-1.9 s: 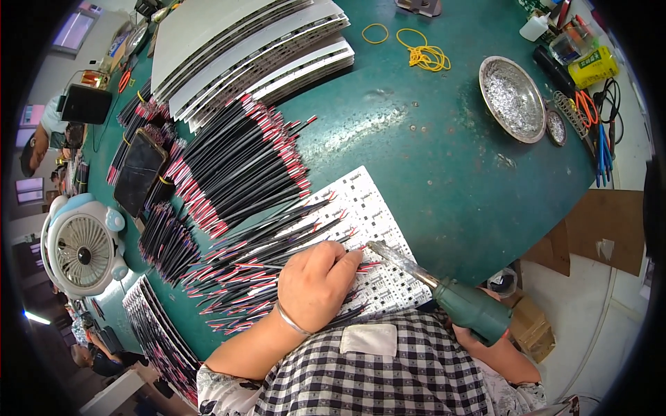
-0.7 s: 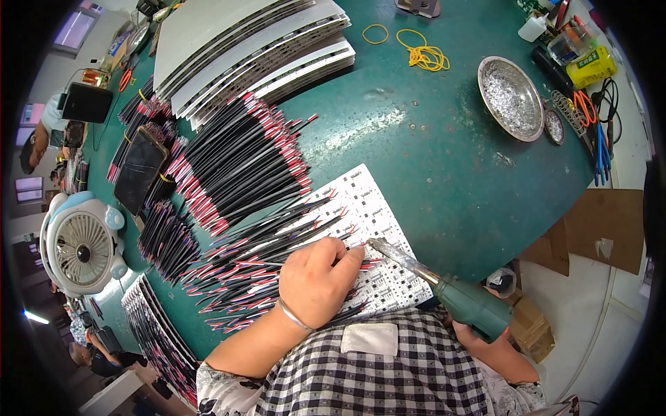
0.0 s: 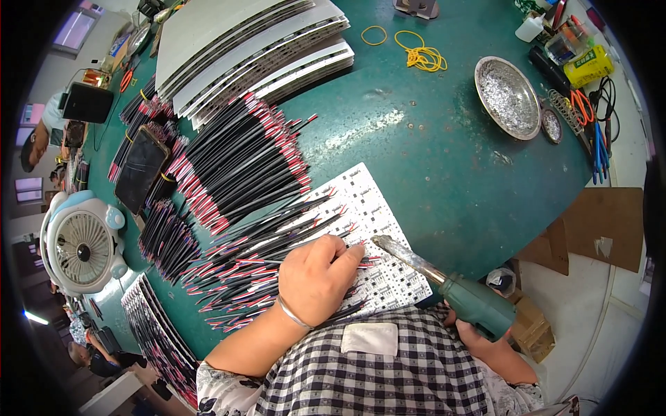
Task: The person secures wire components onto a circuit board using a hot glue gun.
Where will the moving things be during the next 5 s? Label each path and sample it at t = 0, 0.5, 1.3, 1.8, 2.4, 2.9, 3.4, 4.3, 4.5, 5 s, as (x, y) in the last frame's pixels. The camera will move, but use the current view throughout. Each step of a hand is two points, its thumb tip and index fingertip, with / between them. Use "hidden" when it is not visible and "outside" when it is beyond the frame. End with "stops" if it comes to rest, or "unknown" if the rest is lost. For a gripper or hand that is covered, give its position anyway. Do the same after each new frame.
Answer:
green soldering gun: (463, 296) (468, 299) (468, 302) (485, 299) (472, 303) (474, 309) (470, 306) stops
bunch of black wires with red and white ends: (360, 262) (360, 262) (360, 262) (361, 262) (280, 287) (323, 282) (326, 283) stops
left hand: (346, 270)/(358, 250) (346, 270)/(358, 250) (346, 268)/(360, 254) (347, 267)/(359, 253) (351, 290)/(367, 267) (354, 284)/(367, 265) stops
right hand: (455, 316)/(454, 295) (450, 324)/(450, 303) (449, 326)/(448, 309) (467, 325)/(460, 294) (455, 326)/(450, 300) (455, 331)/(450, 307) (453, 328)/(452, 310) (449, 327)/(450, 312) (450, 330)/(447, 317) (451, 329)/(452, 314)

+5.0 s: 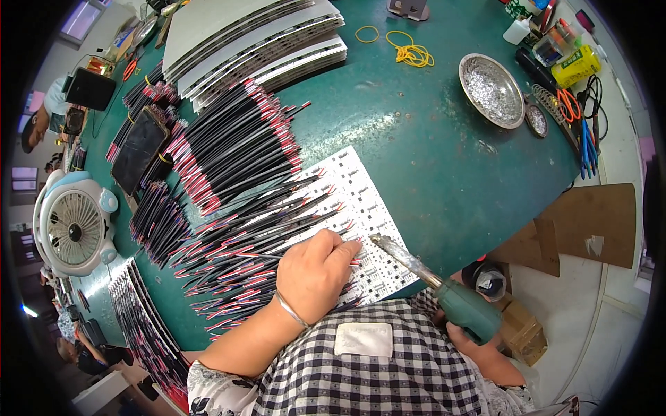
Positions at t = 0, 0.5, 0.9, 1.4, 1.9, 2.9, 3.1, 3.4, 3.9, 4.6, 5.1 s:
green soldering gun: (456, 297) (449, 298) (472, 292) (475, 291) (461, 308) (457, 307) (453, 307) (451, 307) (450, 309) (481, 298) (485, 297)
bunch of black wires with red and white ends: (314, 261) (313, 259) (312, 258) (304, 287) (320, 278) (321, 276) (321, 275) (321, 274) (320, 272) (318, 294) (280, 291)
left hand: (339, 264)/(355, 247) (336, 260)/(355, 248) (336, 262)/(352, 248) (330, 289)/(349, 270) (341, 278)/(361, 262) (344, 281)/(361, 263) (346, 279)/(361, 263) (346, 278)/(361, 264) (346, 274)/(362, 265) (323, 286)/(336, 266) (305, 293)/(311, 285)
right hand: (441, 320)/(442, 303) (439, 321)/(440, 305) (456, 321)/(447, 286) (462, 318)/(450, 284) (446, 331)/(444, 313) (443, 332)/(447, 311) (444, 332)/(447, 313) (442, 334)/(443, 315) (443, 333)/(444, 319) (465, 327)/(455, 297) (470, 325)/(462, 290)

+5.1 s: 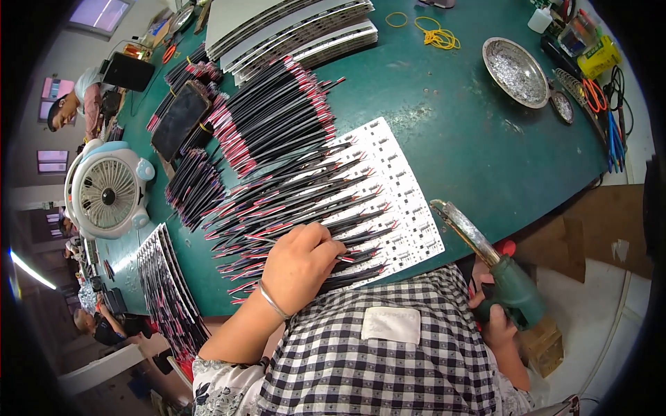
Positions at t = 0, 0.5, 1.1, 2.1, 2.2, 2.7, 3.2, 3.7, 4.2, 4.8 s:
green soldering gun: (509, 281) (498, 300) (479, 302) (477, 304) (477, 304) (481, 306) (504, 304) (490, 319) (483, 313) (488, 314)
bunch of black wires with red and white ends: (307, 255) (333, 259) (339, 256) (339, 254) (339, 254) (340, 251) (340, 252) (343, 262) stops
left hand: (330, 260)/(338, 251) (368, 263)/(383, 253) (375, 264)/(394, 248) (377, 261)/(392, 249) (378, 261)/(391, 249) (377, 257)/(392, 247) (382, 260)/(393, 251) (383, 271)/(398, 264) (390, 270)/(402, 265) (390, 272)/(402, 265)
right hand: (492, 308)/(487, 272) (484, 327)/(478, 295) (467, 321)/(473, 303) (466, 323)/(470, 307) (466, 323)/(470, 307) (468, 326)/(473, 308) (488, 330)/(480, 299) (473, 334)/(478, 316) stops

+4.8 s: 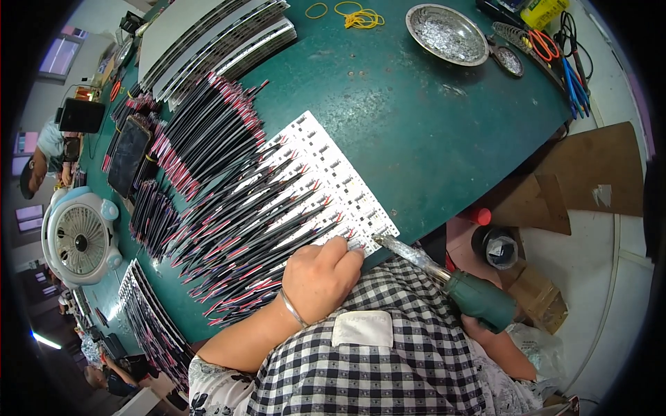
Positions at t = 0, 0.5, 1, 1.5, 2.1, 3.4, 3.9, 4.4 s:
green soldering gun: (466, 289) (457, 291) (460, 291) (484, 280) (420, 189) (449, 166) stops
bunch of black wires with red and white ends: (310, 265) (309, 266) (309, 266) (309, 266) (279, 292) (285, 293) stops
left hand: (350, 266)/(359, 257) (350, 266)/(359, 258) (347, 265)/(357, 258) (348, 268)/(358, 257) (347, 270)/(347, 263) (148, 153)/(148, 144) (142, 200)/(139, 192) (150, 208)/(147, 193)
right hand: (452, 312)/(451, 291) (449, 312)/(445, 293) (450, 313)/(450, 294) (471, 303)/(467, 268) (415, 221)/(392, 188) (449, 195)/(423, 172) stops

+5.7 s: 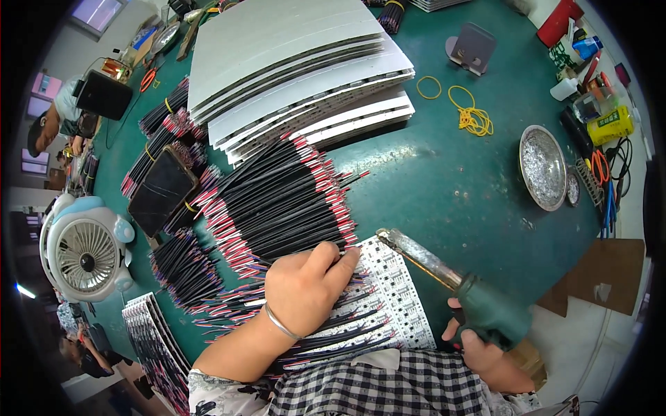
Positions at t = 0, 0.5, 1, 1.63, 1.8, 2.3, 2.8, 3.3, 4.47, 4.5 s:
green soldering gun: (480, 301) (455, 307) (445, 306) (455, 305) (452, 304) (487, 307) (483, 315) (467, 318) (457, 322) (457, 322)
bunch of black wires with blue and red ends: (310, 272) (312, 268) (311, 268) (310, 263) (310, 262) (309, 266) (315, 288) (320, 289) stops
left hand: (336, 274)/(353, 251) (339, 276)/(358, 250) (339, 278)/(359, 250) (339, 266)/(357, 250) (342, 266)/(358, 251) (340, 270)/(355, 253) (346, 283)/(352, 271) (348, 283)/(361, 269) (355, 283)/(362, 270) (354, 283)/(362, 270)
right hand: (459, 335)/(464, 297) (438, 339)/(439, 320) (435, 337)/(440, 315) (439, 341)/(444, 319) (436, 344)/(441, 320) (458, 333)/(459, 317) (463, 344)/(461, 312) (445, 349)/(447, 328) (440, 356)/(444, 334) (439, 357)/(443, 334)

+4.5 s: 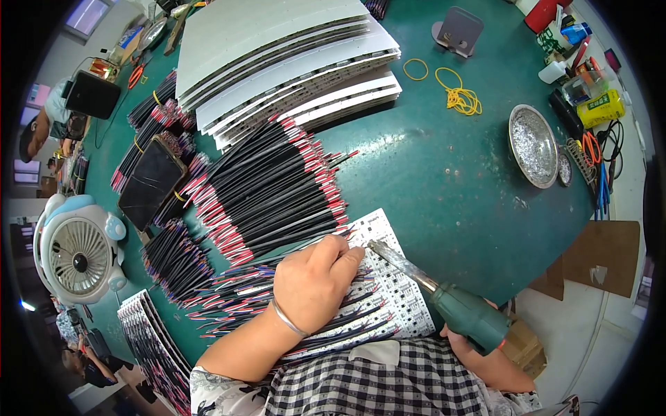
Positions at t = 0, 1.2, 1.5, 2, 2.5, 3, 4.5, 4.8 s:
green soldering gun: (456, 305) (473, 316) (465, 318) (456, 315) (463, 318) (455, 317) (455, 325) (464, 329)
bunch of black wires with blue and red ends: (315, 272) (317, 294) (321, 290) (321, 290) (320, 290) (322, 290) (328, 301) (329, 299)
left hand: (349, 266)/(356, 253) (350, 285)/(360, 267) (353, 280)/(363, 264) (354, 279)/(363, 265) (345, 285)/(362, 267) (350, 285)/(365, 268) (352, 300)/(371, 281) (351, 300)/(371, 281)
right hand: (439, 341)/(442, 317) (460, 341)/(459, 314) (448, 344)/(450, 322) (442, 344)/(447, 320) (446, 345)/(448, 325) (444, 345)/(447, 325) (445, 350)/(449, 331) (446, 351)/(449, 334)

